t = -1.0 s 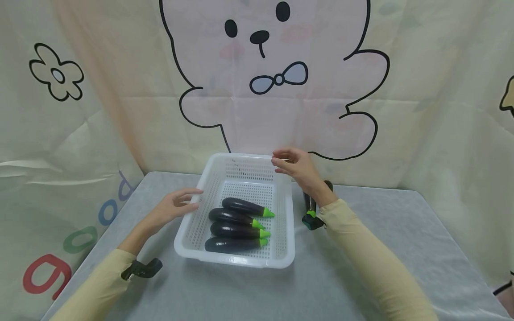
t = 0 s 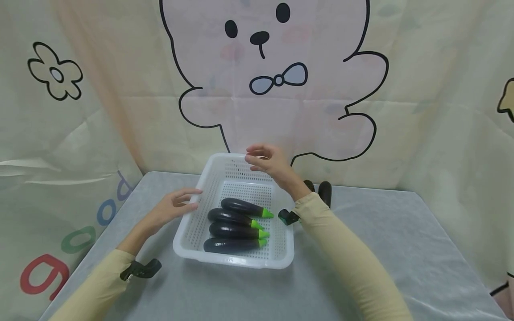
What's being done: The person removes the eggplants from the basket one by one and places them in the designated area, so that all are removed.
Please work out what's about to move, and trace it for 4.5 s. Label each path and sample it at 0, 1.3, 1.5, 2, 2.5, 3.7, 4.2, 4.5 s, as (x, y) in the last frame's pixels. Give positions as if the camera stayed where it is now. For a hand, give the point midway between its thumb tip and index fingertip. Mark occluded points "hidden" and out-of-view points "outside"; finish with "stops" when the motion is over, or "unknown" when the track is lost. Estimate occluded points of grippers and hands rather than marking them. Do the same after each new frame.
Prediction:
purple eggplant with green stem: (244, 208) (244, 208) (244, 208) (244, 208) (244, 208) (243, 201) (243, 197) (243, 196)
right hand: (250, 156) (237, 181) (234, 185) (229, 195) (227, 199) (230, 186) (232, 180) (231, 178)

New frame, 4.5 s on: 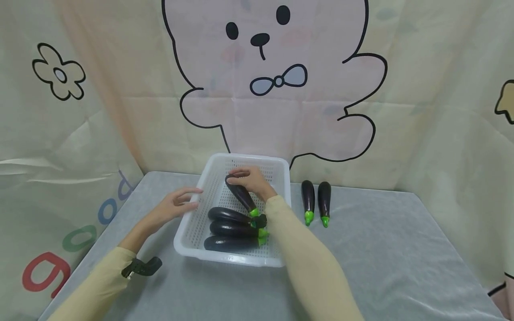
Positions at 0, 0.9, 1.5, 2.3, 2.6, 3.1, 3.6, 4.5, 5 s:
purple eggplant with green stem: (243, 195) (242, 184) (242, 181) (257, 174) (263, 169) (278, 168) (296, 171) (329, 186) (341, 197)
right hand: (231, 177) (234, 161) (239, 157) (259, 149) (268, 145) (286, 142) (305, 146) (337, 160) (347, 172)

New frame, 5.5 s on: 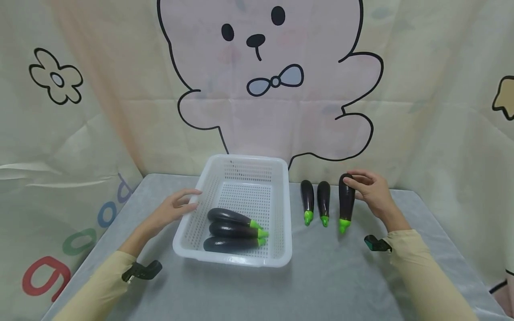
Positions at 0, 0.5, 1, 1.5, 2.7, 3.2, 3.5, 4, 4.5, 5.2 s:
purple eggplant with green stem: (346, 202) (346, 202) (343, 203) (340, 201) (334, 203) stops
right hand: (351, 177) (351, 180) (348, 181) (346, 181) (350, 182) (356, 181) (352, 180) (344, 181) (330, 178) (306, 180)

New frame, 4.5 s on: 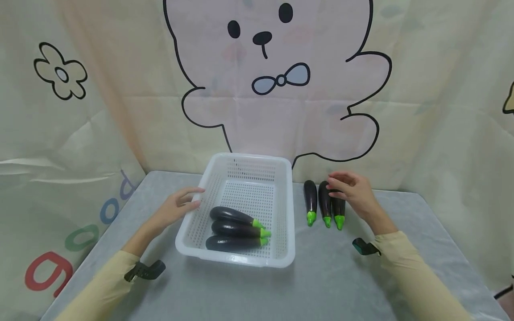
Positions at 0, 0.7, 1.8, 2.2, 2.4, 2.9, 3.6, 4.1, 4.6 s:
right hand: (334, 179) (310, 181) (257, 175) (241, 165) (235, 163) (230, 172) (223, 194) (219, 205) (219, 209)

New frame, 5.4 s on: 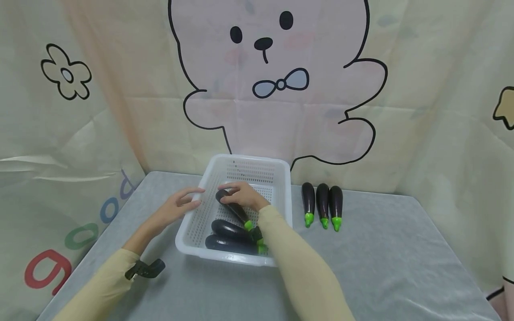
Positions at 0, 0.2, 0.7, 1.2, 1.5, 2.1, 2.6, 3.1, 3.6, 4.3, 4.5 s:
purple eggplant with green stem: (235, 209) (235, 206) (237, 197) (242, 188) (247, 180) (263, 177) (273, 175) (286, 179) (305, 180) (333, 190) (339, 195)
right hand: (222, 196) (223, 192) (229, 177) (238, 164) (246, 158) (264, 154) (277, 151) (291, 153) (310, 156) (339, 167) (345, 171)

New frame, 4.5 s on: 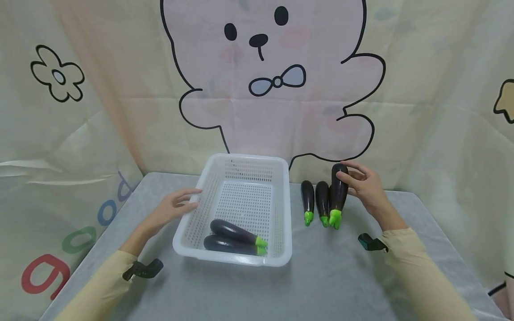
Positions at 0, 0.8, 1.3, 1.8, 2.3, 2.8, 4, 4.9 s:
purple eggplant with green stem: (338, 193) (354, 205) (358, 206) (352, 204) (351, 206) (352, 206) (350, 211) (350, 211)
right hand: (344, 169) (358, 183) (362, 185) (358, 184) (356, 187) (355, 188) (372, 180) (341, 182)

